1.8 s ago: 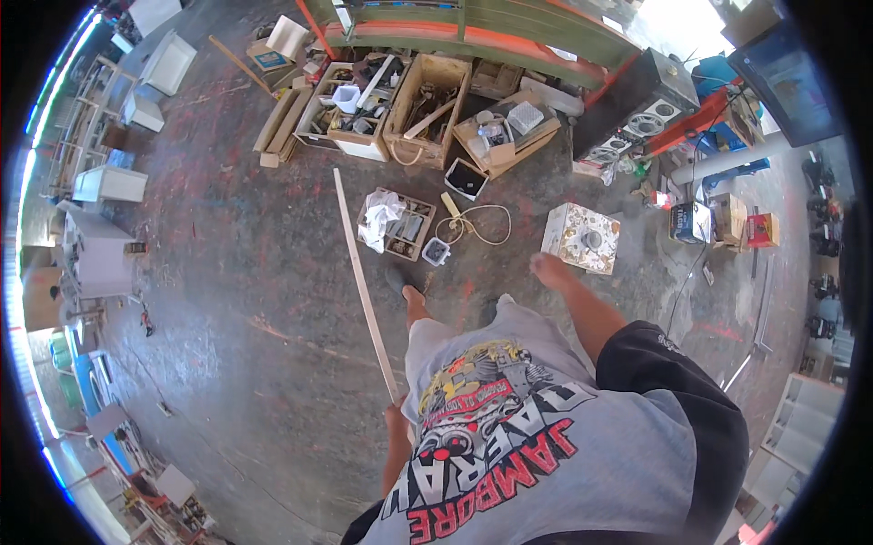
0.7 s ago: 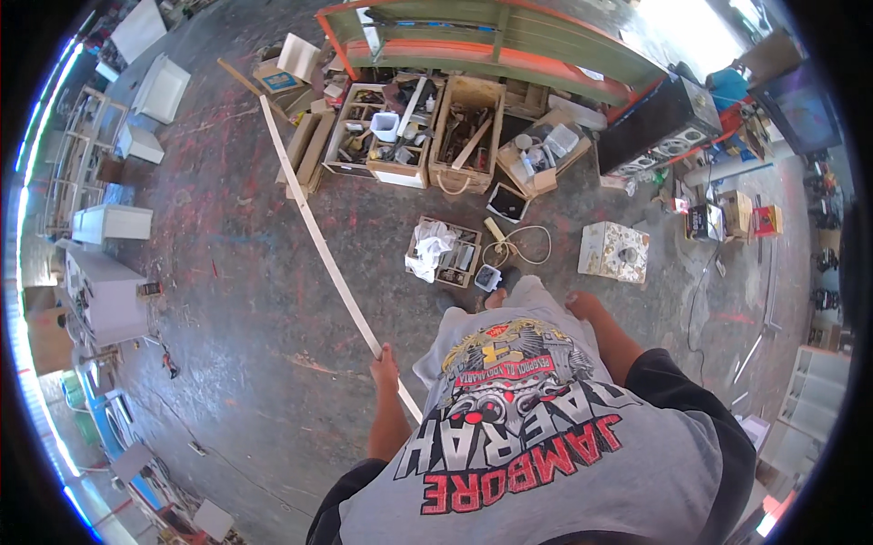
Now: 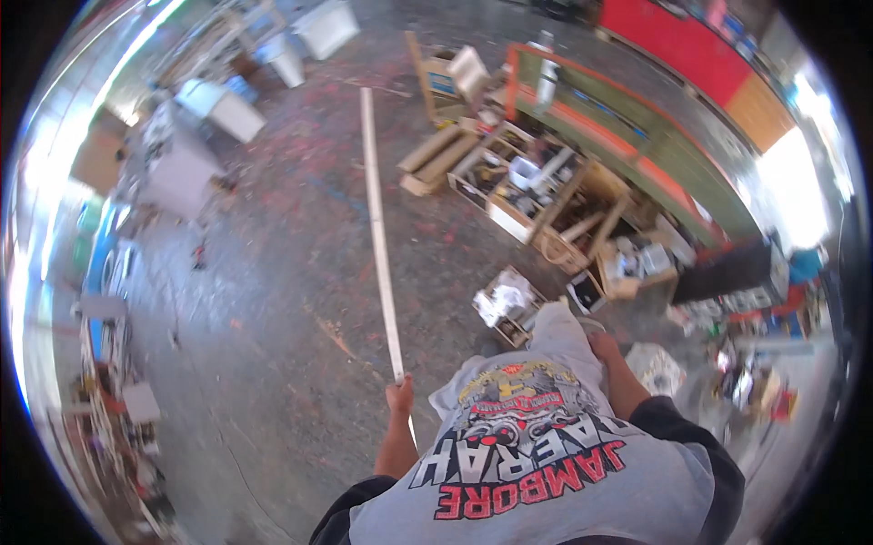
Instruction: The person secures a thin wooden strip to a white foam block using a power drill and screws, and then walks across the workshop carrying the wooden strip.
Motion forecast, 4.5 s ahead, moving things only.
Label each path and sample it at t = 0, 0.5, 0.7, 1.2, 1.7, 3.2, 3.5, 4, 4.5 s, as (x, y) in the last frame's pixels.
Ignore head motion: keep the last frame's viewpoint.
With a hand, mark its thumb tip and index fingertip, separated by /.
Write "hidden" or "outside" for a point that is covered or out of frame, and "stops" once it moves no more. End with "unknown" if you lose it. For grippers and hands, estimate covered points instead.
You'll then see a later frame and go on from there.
long thin wooden strip: (382, 266) (406, 292) (391, 285) (312, 218) (264, 249) (200, 295) (210, 314) (231, 298) (196, 290)
yellow and black utility knife: hidden hidden hidden hidden (220, 225) (220, 225) (220, 225) (220, 217) (204, 213)
left hand: (412, 372)/(413, 387) (423, 403)/(424, 418) (414, 390)/(416, 407) (353, 307)/(359, 325) (314, 303)/(320, 312) (206, 276)/(211, 278) (216, 264)/(220, 264) (217, 256)/(220, 255) (197, 259)/(199, 256)
right hand: (589, 340)/(591, 338) (566, 311)/(567, 315) (537, 279)/(539, 282) (416, 177)/(420, 178) (354, 179)/(360, 179) (217, 223)/(220, 222) (227, 236)/(230, 234) (232, 219)/(233, 215) (214, 205)/(217, 198)

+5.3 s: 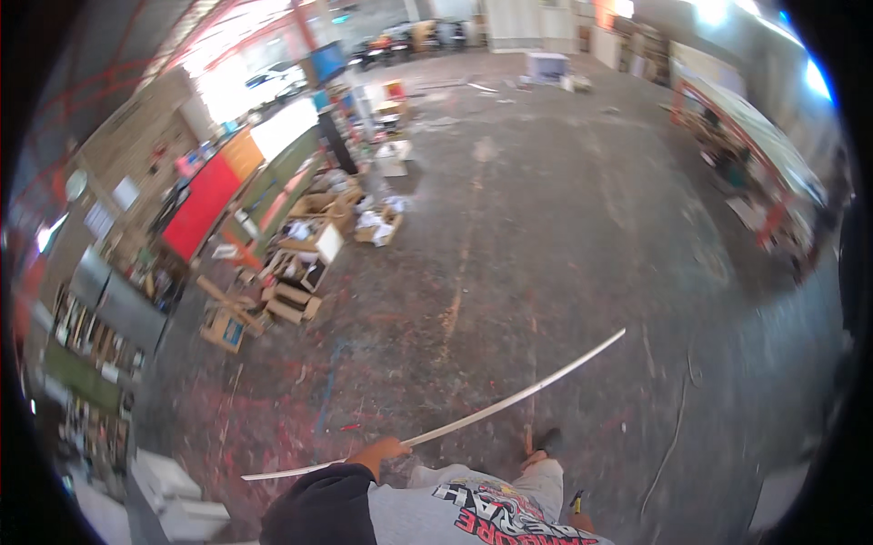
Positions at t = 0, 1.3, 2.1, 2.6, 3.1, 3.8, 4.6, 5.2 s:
long thin wooden strip: (457, 425) (492, 215) (517, 184) (498, 142) (509, 134) (468, 109) (469, 100) (453, 81)
yellow and black utility knife: (577, 504) hidden (611, 180) (584, 141) (563, 114) (540, 93) (519, 76) (510, 61)
left hand: (410, 452)/(398, 450) (482, 251)/(481, 268) (510, 201)/(507, 218) (501, 142)/(496, 153) (508, 138)/(505, 146) (472, 108)/(468, 114) (470, 101)/(468, 104) (454, 80)/(451, 84)
right hand: (562, 506)/(565, 512) (637, 306)/(640, 311) (612, 189)/(616, 195) (590, 162)/(593, 166) (568, 120)/(574, 123) (539, 108)/(544, 111) (521, 79)/(526, 81) (514, 80)/(517, 82)

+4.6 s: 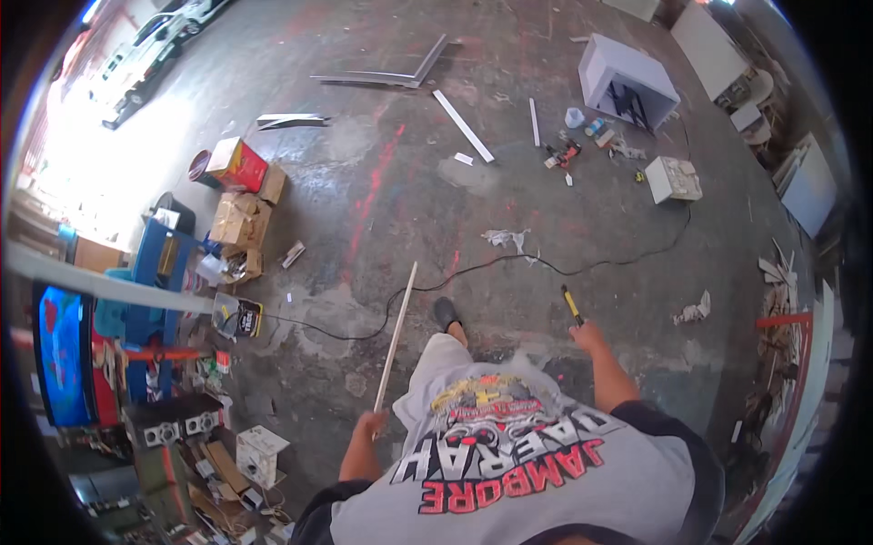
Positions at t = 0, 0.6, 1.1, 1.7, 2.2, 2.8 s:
long thin wooden strip: (393, 347) (357, 240) (400, 165) (427, 46) (462, 25) (490, 6)
yellow and black utility knife: (572, 305) (566, 152) (550, 70) (544, 68) (539, 66) (566, 16)
left hand: (387, 412)/(382, 424) (353, 263)/(346, 272) (397, 189)/(389, 201) (377, 64)/(366, 72) (437, 32)/(424, 39) (467, 13)/(461, 20)
right hand: (568, 329)/(578, 331) (550, 260)/(557, 264) (550, 84)/(555, 87) (547, 146)/(551, 154) (546, 69)/(550, 77) (567, 19)/(572, 24)

